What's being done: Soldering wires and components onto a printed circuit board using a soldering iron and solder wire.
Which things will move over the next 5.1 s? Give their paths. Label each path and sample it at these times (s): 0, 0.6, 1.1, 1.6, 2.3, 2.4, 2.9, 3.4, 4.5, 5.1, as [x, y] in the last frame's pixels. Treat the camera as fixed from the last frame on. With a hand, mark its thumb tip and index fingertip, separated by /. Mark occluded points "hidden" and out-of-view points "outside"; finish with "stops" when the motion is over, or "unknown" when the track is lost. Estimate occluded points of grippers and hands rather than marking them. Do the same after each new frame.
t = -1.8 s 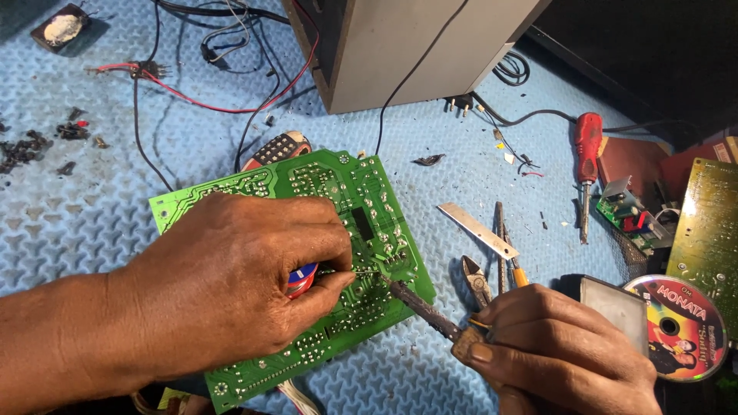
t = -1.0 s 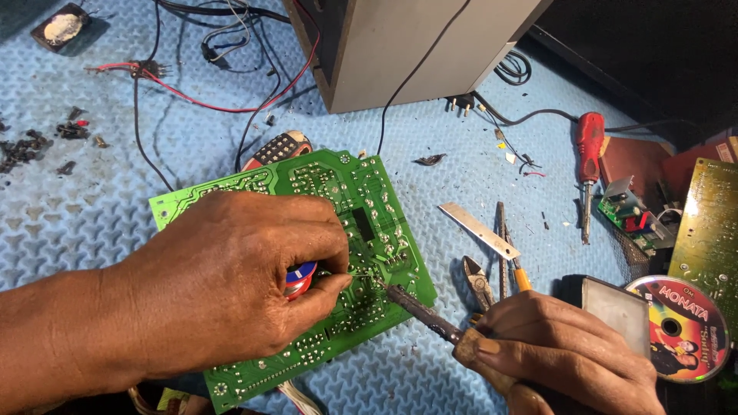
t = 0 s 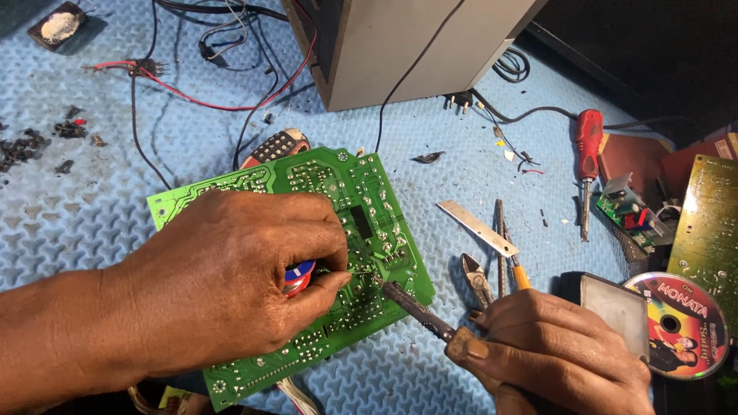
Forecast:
soldering iron with wooden handle: [462, 345] [463, 345] [463, 343] [463, 345] [465, 347] [474, 348] [474, 349] [486, 359] [471, 360] [469, 364]
red and blue spool of solder wire: [297, 278] [297, 278] [298, 274] [297, 273] [297, 274] [297, 274] [297, 274] [302, 291] stops
left hand: [340, 271]/[326, 286] [343, 270]/[325, 287] [340, 270]/[322, 283] [339, 273]/[324, 285] [339, 272]/[327, 285] [339, 272]/[327, 285] [338, 271]/[324, 287] [350, 286]/[334, 294] stops
right hand: [487, 375]/[473, 355] [480, 363]/[464, 349] [482, 369]/[467, 350] [487, 380]/[467, 351] [488, 379]/[468, 350] [487, 374]/[488, 353] [492, 378]/[482, 353] [498, 387]/[501, 362] [473, 385]/[497, 367] [489, 400]/[494, 374]

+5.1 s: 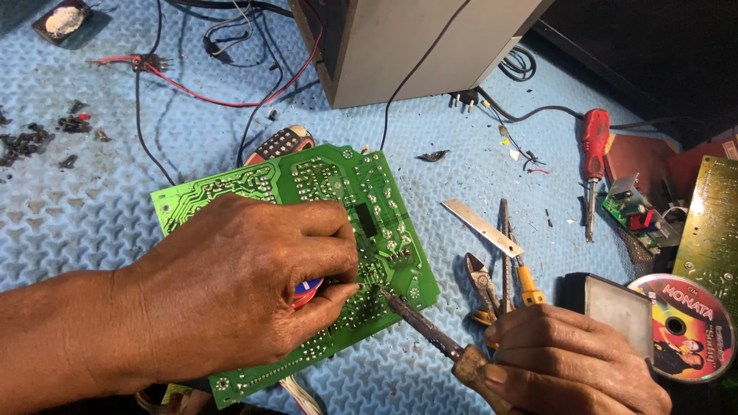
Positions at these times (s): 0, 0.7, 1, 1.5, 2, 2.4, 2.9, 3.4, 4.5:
soldering iron with wooden handle: [470, 363] [471, 365] [470, 365] [471, 365] [468, 366] [476, 365] [481, 351] stops
red and blue spool of solder wire: [306, 290] [303, 288] [302, 288] [302, 279] [295, 256] [296, 265] [303, 284] [308, 289] [311, 289]
left hand: [351, 287]/[331, 296] [347, 283]/[329, 296] [351, 282]/[332, 294] [354, 283]/[338, 287] [342, 255]/[342, 262] [346, 264]/[339, 270] [356, 282]/[344, 287] [353, 283]/[341, 294] [358, 282]/[340, 296]
right hand: [491, 400]/[496, 374] [498, 404]/[499, 381] [503, 406]/[501, 382] [495, 400]/[502, 384] [499, 404]/[494, 378] [506, 405]/[502, 376] [501, 374]/[508, 354] [507, 366]/[511, 357] [492, 366]/[504, 353]

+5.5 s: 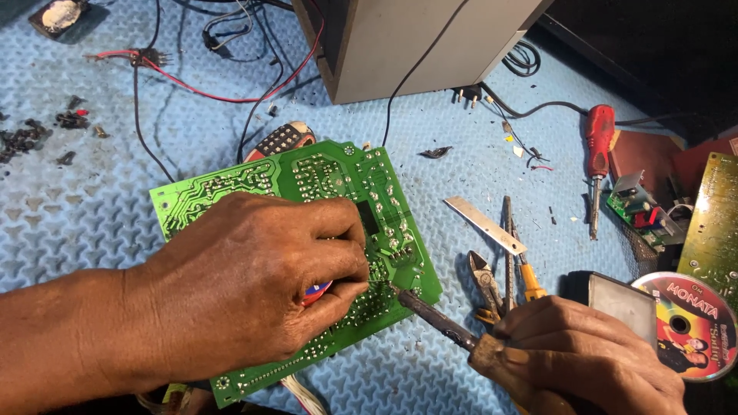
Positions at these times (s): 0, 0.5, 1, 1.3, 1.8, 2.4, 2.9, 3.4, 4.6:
soldering iron with wooden handle: [488, 354] [492, 356] [492, 362] [524, 359] [491, 389] [513, 366] [510, 328] hidden [529, 296]
red and blue spool of solder wire: [316, 290] [313, 286] [310, 275] [282, 222] [269, 300] [200, 192] [146, 193] [128, 178] [195, 224]
left hand: [358, 286]/[348, 295] [360, 281]/[352, 287] [363, 274]/[349, 280] [328, 235]/[325, 234] [311, 314]/[273, 326] [269, 212]/[256, 221] [214, 190]/[210, 201] [216, 175]/[228, 188] [261, 230]/[258, 233]
right hand: [515, 380]/[511, 359] [498, 374]/[512, 357] [529, 394]/[520, 367] [577, 406]/[547, 384] outside/[506, 402] outside/[516, 380] [515, 369]/[508, 324] unknown

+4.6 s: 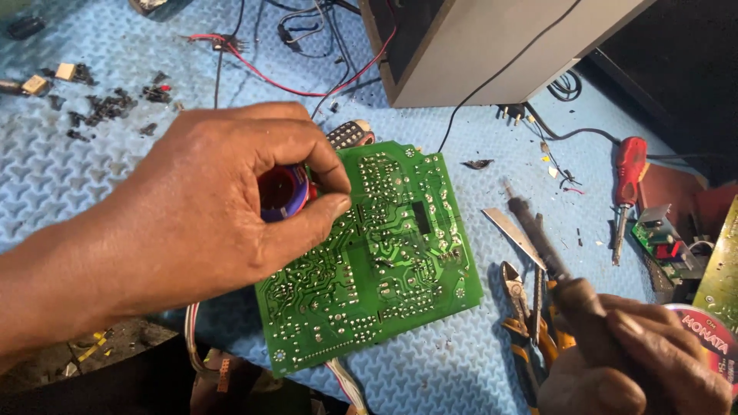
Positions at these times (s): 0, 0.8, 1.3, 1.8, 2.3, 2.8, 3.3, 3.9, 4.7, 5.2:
soldering iron with wooden handle: [574, 299] [529, 343] [522, 345] [512, 352] [500, 341] [498, 340] [501, 340] [497, 336] [528, 341] [570, 327]
red and blue spool of solder wire: [284, 193] [290, 243] [296, 258] [306, 275] [314, 273] [318, 276] [319, 276] [322, 277] [305, 261] [279, 280]
left hand: [340, 206]/[337, 209] [342, 257]/[347, 258] [345, 269]/[353, 269] [355, 282]/[358, 284] [353, 275]/[354, 286] [359, 276]/[352, 285] [357, 276]/[354, 285] [361, 276]/[362, 285] [360, 262]/[359, 265] [335, 286]/[336, 287]
right hand: [622, 358]/[621, 308] [539, 366]/[516, 345] [577, 391]/[560, 338] [560, 389]/[557, 336] [569, 376]/[543, 332] [566, 367]/[540, 333] [572, 373]/[541, 333] [567, 367]/[537, 332] [609, 394]/[566, 327] [576, 346]/[578, 384]

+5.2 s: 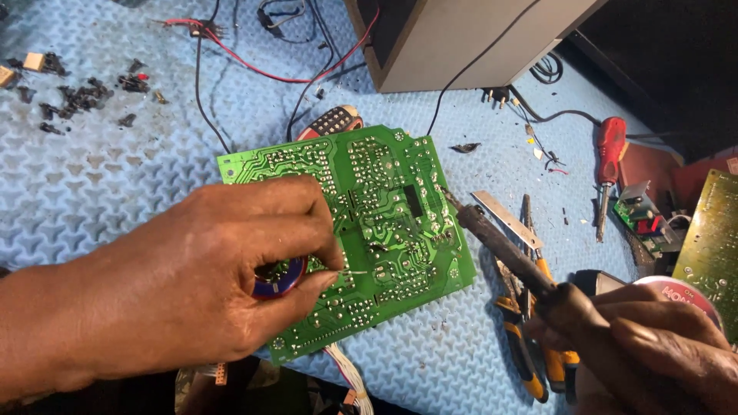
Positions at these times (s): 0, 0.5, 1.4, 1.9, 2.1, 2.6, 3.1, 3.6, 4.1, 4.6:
soldering iron with wooden handle: [562, 305] [529, 331] [484, 367] [477, 368] [476, 367] [475, 357] [477, 351] stops
red and blue spool of solder wire: [278, 276] [288, 290] [297, 300] [302, 305] stops
left hand: [335, 279]/[335, 279] [340, 290]/[341, 293] [339, 301]/[345, 304] [345, 304]/[345, 309] [341, 305]/[343, 311] [342, 302]/[338, 310] [344, 303]/[340, 311] [342, 301]/[340, 310] [345, 305]/[344, 310] [348, 304]/[341, 310]

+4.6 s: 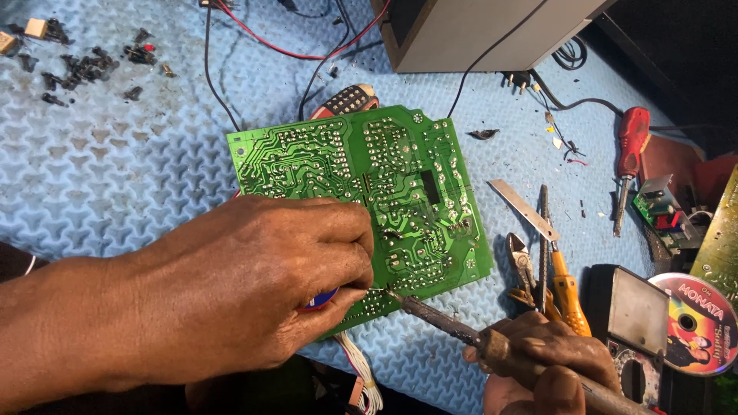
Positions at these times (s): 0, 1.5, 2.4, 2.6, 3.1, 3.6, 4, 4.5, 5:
red and blue spool of solder wire: [317, 299] [322, 296] [319, 299] [323, 301] [324, 300] [328, 302] stops
left hand: [362, 295]/[354, 302] [363, 294]/[341, 305] [360, 297]/[329, 307] [362, 297]/[331, 308] [364, 296]/[329, 309] [361, 296]/[335, 307] [365, 298]/[329, 311] [363, 297]/[339, 306] [366, 294]/[339, 304]

